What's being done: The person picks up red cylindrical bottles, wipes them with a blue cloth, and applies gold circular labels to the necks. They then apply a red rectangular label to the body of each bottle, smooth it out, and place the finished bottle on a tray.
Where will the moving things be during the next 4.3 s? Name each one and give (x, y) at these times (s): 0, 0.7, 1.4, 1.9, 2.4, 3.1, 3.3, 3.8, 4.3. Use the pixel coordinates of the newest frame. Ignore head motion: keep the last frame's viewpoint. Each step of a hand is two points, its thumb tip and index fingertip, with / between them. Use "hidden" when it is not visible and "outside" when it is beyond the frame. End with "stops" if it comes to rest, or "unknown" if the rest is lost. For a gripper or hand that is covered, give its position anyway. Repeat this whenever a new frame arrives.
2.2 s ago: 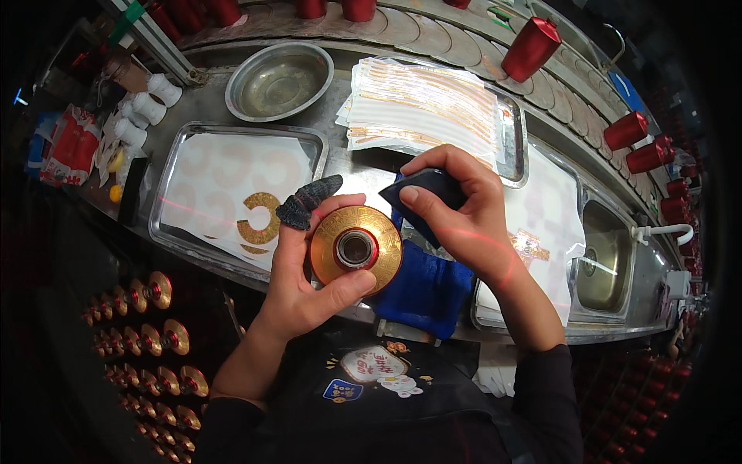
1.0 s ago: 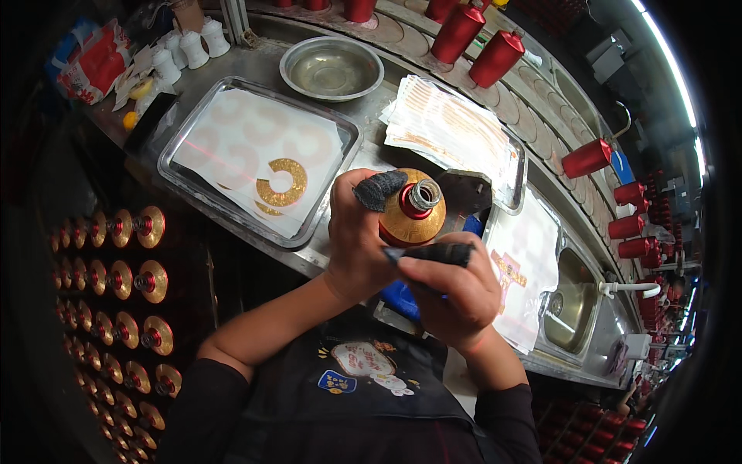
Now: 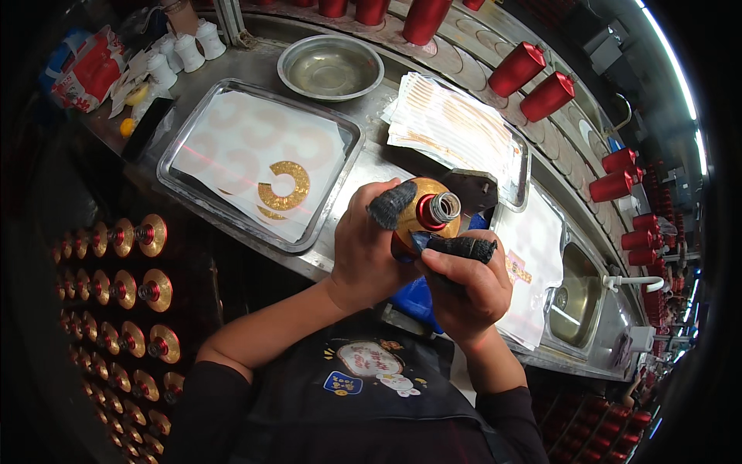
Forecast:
red bottle with gold shoulder: (417, 218) (399, 220) (388, 232) (391, 233) (393, 234) (403, 212) (386, 210) (413, 234) (419, 251)
dark blue scraper: (423, 242) (424, 257) (445, 256) (462, 248) (425, 143) (420, 261) (410, 231) hidden hidden
left hand: (428, 247)/(413, 183) (424, 256)/(389, 192) (381, 270)/(411, 198) (388, 289)/(404, 179) (401, 280)/(394, 180) (428, 252)/(392, 188) (410, 254)/(369, 173) (450, 233)/(399, 179) (456, 243)/(406, 201)
right hand: (427, 266)/(428, 254) (428, 287)/(427, 267) (458, 277)/(453, 269) (450, 262)/(457, 240) (406, 163)/(405, 147) (436, 283)/(430, 267) (421, 256)/(413, 239) (462, 268)/(458, 256) (431, 277)/(439, 250)

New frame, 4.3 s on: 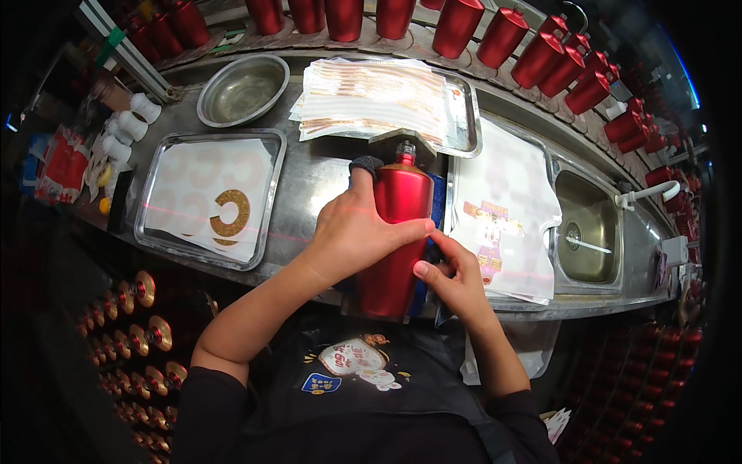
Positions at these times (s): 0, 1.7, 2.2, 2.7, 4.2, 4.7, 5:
red bottle with gold shoulder: (395, 235) (411, 233) (411, 233) (412, 229) (406, 213) stops
dark blue scraper: hidden (545, 305) hidden hidden (458, 333) (452, 332) (450, 332)
thin gold strip decal: hidden (473, 236) (406, 281) (416, 290) (406, 282) (408, 281) (394, 282)
left hand: (428, 224)/(365, 184) (425, 226)/(428, 176) (358, 282)/(345, 222) (386, 279)/(369, 218) (366, 301)/(367, 279) (376, 303)/(369, 295) (391, 299)/(396, 289)
right hand: (413, 265)/(423, 226) (522, 235)/(524, 243) (446, 289)/(451, 294) (451, 296)/(456, 301) (441, 290)/(446, 293) (435, 284)/(439, 288) (431, 286)/(436, 287)

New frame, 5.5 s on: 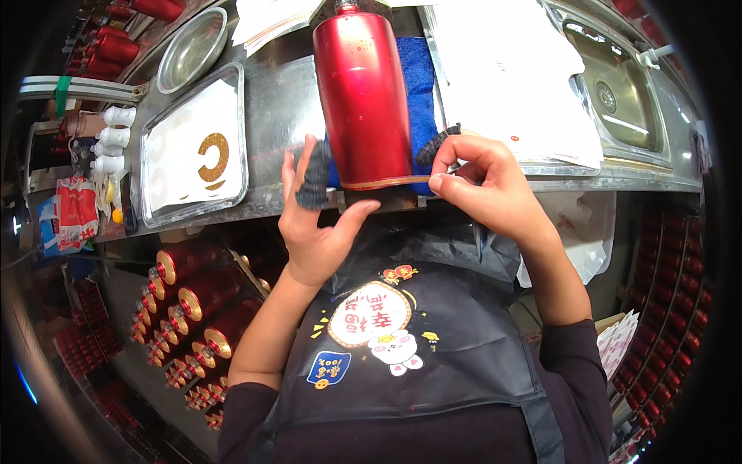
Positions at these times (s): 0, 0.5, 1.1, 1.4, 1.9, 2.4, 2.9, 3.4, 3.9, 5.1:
dark blue scraper: (483, 237) (481, 231) (476, 234) (488, 247) (474, 231) (479, 236) (475, 229) (470, 232) (476, 235) (416, 250)
thin gold strip decal: (387, 182) (399, 180) (383, 182) (391, 184) (379, 183) (387, 183) (377, 183) (378, 184) (390, 183) (362, 189)
left hand: (369, 203)/(333, 152) (374, 209)/(371, 186) (379, 199)/(339, 144) (370, 217)/(348, 185) (384, 199)/(391, 181) (368, 212)/(342, 175) (382, 201)/(384, 187) (365, 208)/(339, 169) (365, 213)/(356, 184) (357, 217)/(347, 189)
right hand: (436, 184)/(444, 184) (439, 176)/(448, 179) (426, 181)/(436, 183) (443, 186)/(451, 186) (433, 176)/(439, 178) (430, 184)/(438, 186) (427, 179)/(434, 180) (418, 183)/(426, 183) (426, 180)/(434, 180) (375, 185)/(418, 157)

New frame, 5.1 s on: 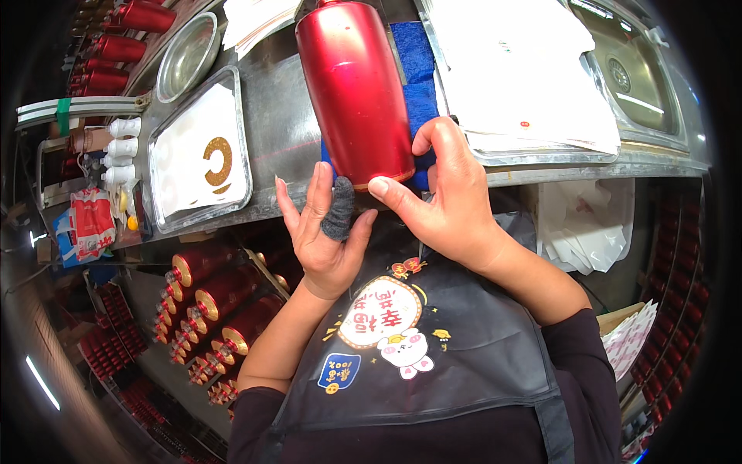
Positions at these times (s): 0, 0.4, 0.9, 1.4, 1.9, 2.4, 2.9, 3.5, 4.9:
dark blue scraper: (424, 249) (443, 241) (446, 239) (442, 242) (443, 239) (446, 243) (444, 245) (441, 247) hidden
thin gold strip decal: (366, 187) (381, 183) (382, 186) (387, 186) (356, 190) (371, 188) (371, 189) (378, 187) (381, 185)
left hand: (365, 214)/(352, 187) (374, 181)/(353, 140) (361, 183)/(326, 125) (380, 184)/(335, 125) (393, 181)/(335, 123) (361, 198)/(321, 128) (381, 196)/(327, 123) (384, 202)/(351, 136) (353, 192)/(332, 142)
right hand: (378, 183)/(423, 151) (413, 176)/(419, 153) (405, 170)/(418, 138) (401, 174)/(415, 141) (403, 173)/(413, 142) (394, 186)/(410, 139) (402, 185)/(416, 138) (407, 180)/(426, 180) (381, 186)/(416, 145)

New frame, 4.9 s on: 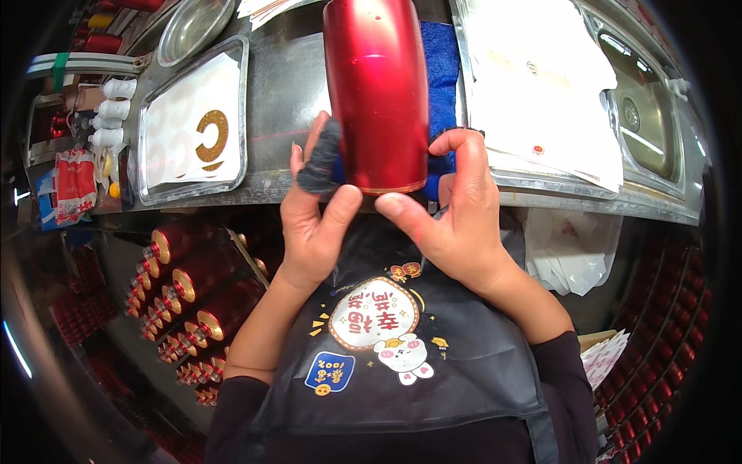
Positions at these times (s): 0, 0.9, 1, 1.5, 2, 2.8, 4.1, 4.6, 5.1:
red bottle with gold shoulder: (378, 93) (373, 90) (372, 90) (374, 89) (374, 91) (371, 89) (346, 83) (367, 86) (371, 88)
dark blue scraper: hidden (440, 249) (438, 251) (438, 251) (437, 252) (437, 250) (407, 232) (450, 264) hidden
thin gold strip decal: (392, 189) (386, 190) (393, 189) (402, 186) (364, 188) (391, 184) (375, 169) (375, 175) (376, 182)
left hand: (360, 192)/(345, 134) (380, 202)/(336, 121) (373, 191)/(325, 117) (388, 180)/(354, 122) (392, 183)/(359, 124) (376, 188)/(345, 123) (351, 200)/(351, 172) (383, 191)/(415, 159) (382, 180)/(342, 116)
right hand: (392, 190)/(435, 153) (423, 176)/(429, 149) (416, 176)/(426, 148) (414, 175)/(428, 148) (412, 175)/(428, 145) (409, 175)/(428, 146) (400, 160)/(403, 135) (453, 192)/(445, 171) (430, 213)/(419, 194)

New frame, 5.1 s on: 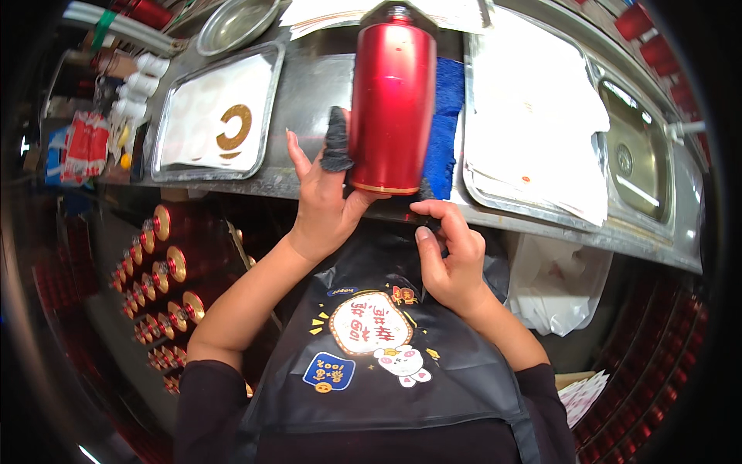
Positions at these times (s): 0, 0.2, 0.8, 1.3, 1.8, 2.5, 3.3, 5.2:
red bottle with gold shoulder: (392, 106) (399, 106) (405, 103) (405, 117) (412, 123) (413, 107) stops
dark blue scraper: hidden hidden hidden (579, 220) (607, 163) (656, 233) (488, 205) hidden
thin gold strip decal: (384, 189) (388, 189) (397, 190) (397, 208) (404, 217) (401, 204) stops
gold-lettered body label: hidden hidden hidden hidden (578, 114) (572, 127) (423, 113) (419, 116)
left hand: (388, 191)/(362, 127) (387, 185)/(374, 133) (390, 186)/(369, 120) (408, 208)/(382, 131) (416, 217)/(395, 133) (313, 138)/(330, 87) (374, 144)/(360, 95) (395, 176)/(391, 87)
right hand: (427, 229)/(419, 209) (428, 230)/(423, 206) (380, 257)/(372, 242) (561, 171)/(586, 162) (604, 117)/(612, 134) (626, 118)/(633, 115) (450, 143)/(453, 67) (431, 170)/(439, 86)

